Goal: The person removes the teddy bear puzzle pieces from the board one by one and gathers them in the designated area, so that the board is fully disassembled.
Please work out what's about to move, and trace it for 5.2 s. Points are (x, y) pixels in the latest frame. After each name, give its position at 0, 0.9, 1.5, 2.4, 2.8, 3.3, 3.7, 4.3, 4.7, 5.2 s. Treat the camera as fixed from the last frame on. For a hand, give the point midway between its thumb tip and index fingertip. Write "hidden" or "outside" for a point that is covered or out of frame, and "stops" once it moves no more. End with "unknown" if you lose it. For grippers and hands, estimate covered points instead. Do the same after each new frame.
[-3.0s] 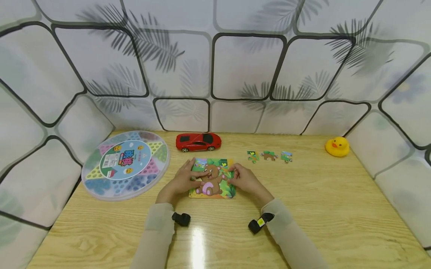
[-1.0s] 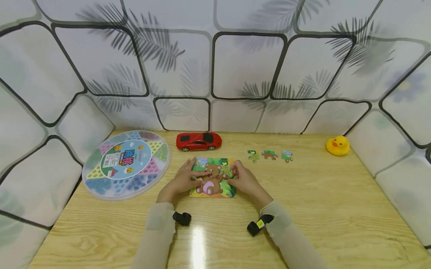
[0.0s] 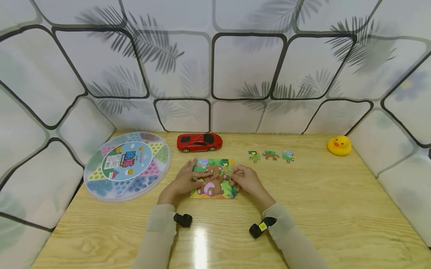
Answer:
puzzle piece with bear paw and green leaves: (227, 173) (227, 174) (229, 179) (264, 170) (284, 165) (304, 163) (307, 160) stops
right hand: (230, 175) (231, 175) (233, 174) (269, 162) (289, 159) (307, 157) (311, 155) stops

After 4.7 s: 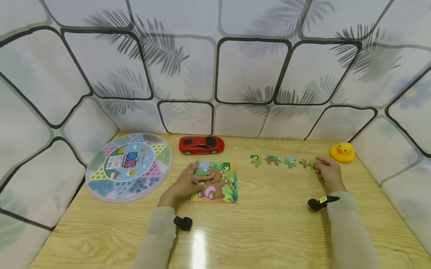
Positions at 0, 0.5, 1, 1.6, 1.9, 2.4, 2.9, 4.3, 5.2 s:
right hand: (313, 160) (315, 159) (315, 159) (314, 159) (311, 157) (288, 155) (263, 159) (219, 179) (218, 179)

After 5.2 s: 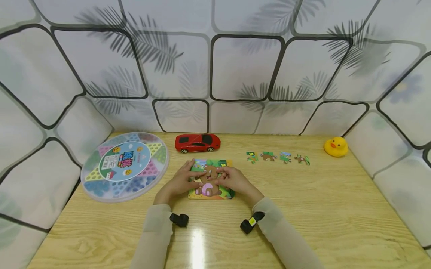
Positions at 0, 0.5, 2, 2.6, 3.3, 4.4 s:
brown bear torso puzzle piece: (212, 178) (212, 178) (213, 177) (214, 176) (218, 178) (257, 175)
right hand: (215, 176) (215, 176) (218, 174) (218, 173) (221, 172) (260, 170)

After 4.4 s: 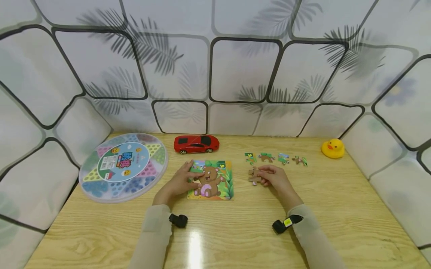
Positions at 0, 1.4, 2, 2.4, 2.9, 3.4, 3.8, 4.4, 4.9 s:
right hand: (258, 171) (258, 170) (259, 170) (259, 169) (248, 167) (228, 170) (213, 174) (206, 179) (206, 179)

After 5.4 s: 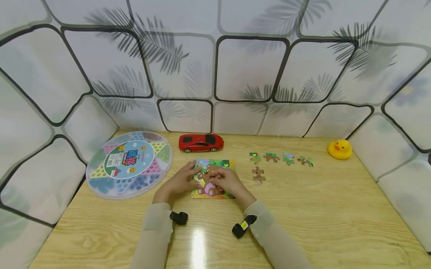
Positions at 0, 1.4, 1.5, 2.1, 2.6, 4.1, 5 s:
puzzle piece with bear arm and cheek: (203, 175) (204, 173) (204, 173) (204, 174) (206, 175) (264, 169) (275, 171)
right hand: (210, 178) (210, 176) (210, 176) (211, 175) (213, 175) (272, 166) (282, 169)

